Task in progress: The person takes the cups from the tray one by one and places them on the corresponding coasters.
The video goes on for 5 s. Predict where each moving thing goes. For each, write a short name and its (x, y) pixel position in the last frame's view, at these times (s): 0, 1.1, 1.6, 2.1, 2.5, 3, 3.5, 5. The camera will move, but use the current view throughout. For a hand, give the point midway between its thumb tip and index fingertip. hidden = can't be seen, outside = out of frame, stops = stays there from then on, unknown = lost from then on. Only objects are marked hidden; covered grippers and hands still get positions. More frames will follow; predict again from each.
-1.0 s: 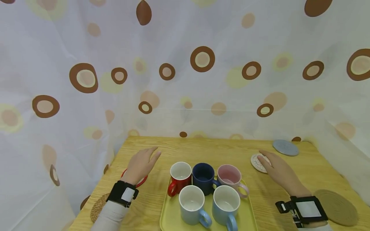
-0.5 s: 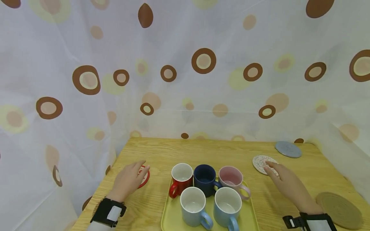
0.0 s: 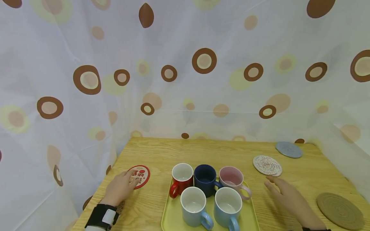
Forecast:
red and white printed coaster: (138, 176) (138, 175) (137, 174) (137, 174) (138, 169) (140, 163) (142, 154) (142, 151)
left hand: (144, 173) (145, 180) (146, 179) (147, 175) (149, 172) (150, 165) (152, 157) (153, 155)
right hand: (267, 177) (266, 186) (266, 186) (264, 186) (266, 186) (266, 186) (268, 186) (270, 187)

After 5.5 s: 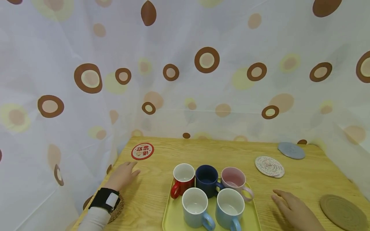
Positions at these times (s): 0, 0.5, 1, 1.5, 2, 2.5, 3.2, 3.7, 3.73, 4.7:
blue-gray round coaster: (291, 151) (291, 151) (291, 151) (291, 151) (291, 149) (292, 150) (276, 149) (259, 148) (257, 148) (230, 152)
left hand: (145, 165) (135, 176) (135, 181) (129, 196) (131, 196) (134, 196) (137, 192) stops
right hand: (273, 189) (280, 177) (288, 162) (290, 159) (292, 155) (292, 156) (276, 155) (260, 154) (259, 155) (236, 158)

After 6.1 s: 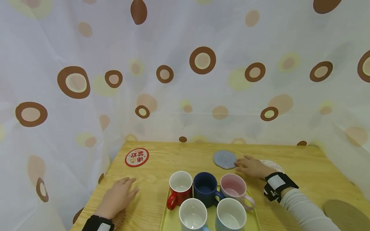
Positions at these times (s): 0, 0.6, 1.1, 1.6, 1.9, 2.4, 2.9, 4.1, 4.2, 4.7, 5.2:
blue-gray round coaster: (225, 160) (215, 159) (209, 159) (209, 159) (209, 159) (210, 160) (200, 158) (177, 157) (176, 157) (173, 158) (172, 158)
left hand: (143, 182) (151, 173) (164, 165) (179, 160) (191, 161) (202, 164) (196, 163) (174, 162) (173, 162) (170, 162) (159, 167)
right hand: (237, 164) (226, 163) (222, 162) (233, 159) (241, 161) (250, 167) (253, 170) (255, 172) (255, 172) (256, 172) (264, 172)

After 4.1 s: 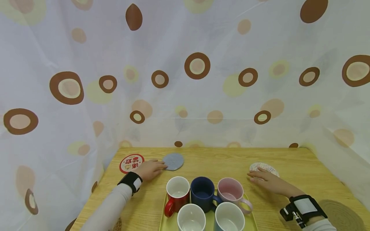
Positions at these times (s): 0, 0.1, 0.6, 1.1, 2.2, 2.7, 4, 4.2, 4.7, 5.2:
brown woven rattan coaster: (114, 225) (114, 225) (114, 225) (114, 225) outside (118, 224) (148, 195) (150, 191) (159, 186) (161, 184)
left hand: (170, 167) (168, 167) (166, 167) (154, 173) (127, 217) (136, 210) (160, 185) (162, 182) (171, 179) (169, 179)
right hand: (250, 175) (250, 175) (251, 174) (259, 175) (265, 183) (267, 185) (269, 187) (269, 188) (264, 190) (262, 191)

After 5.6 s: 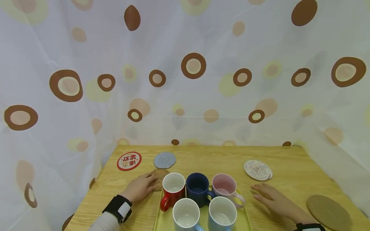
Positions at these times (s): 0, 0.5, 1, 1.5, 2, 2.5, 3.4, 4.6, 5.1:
brown woven rattan coaster: (158, 178) (166, 174) (174, 172) (180, 170) (185, 169) (184, 169) (184, 169) (188, 165) (190, 162)
left hand: (162, 179) (170, 176) (177, 173) (181, 171) (185, 169) (178, 167) (171, 174) (183, 170) (185, 168)

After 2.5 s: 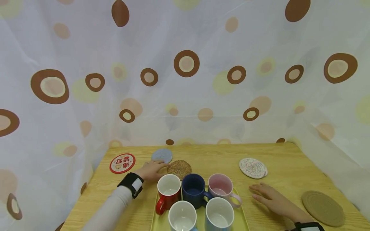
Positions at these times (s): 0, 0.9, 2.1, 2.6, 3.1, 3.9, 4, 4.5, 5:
blue-gray round coaster: (162, 157) (156, 163) stops
brown woven rattan coaster: (179, 169) (179, 169) (184, 165) stops
white speckled woven coaster: (253, 168) (253, 168) (253, 168) (253, 168) (253, 168) (253, 168) (252, 168) (241, 167) (230, 165)
left hand: (173, 168) (166, 175) (178, 171) (180, 169) (172, 164) (156, 168) (156, 169) (154, 169) (151, 170)
right hand: (253, 188) (255, 189) (255, 188) (254, 186) (254, 178) (253, 172) (253, 172) (244, 171) (234, 170)

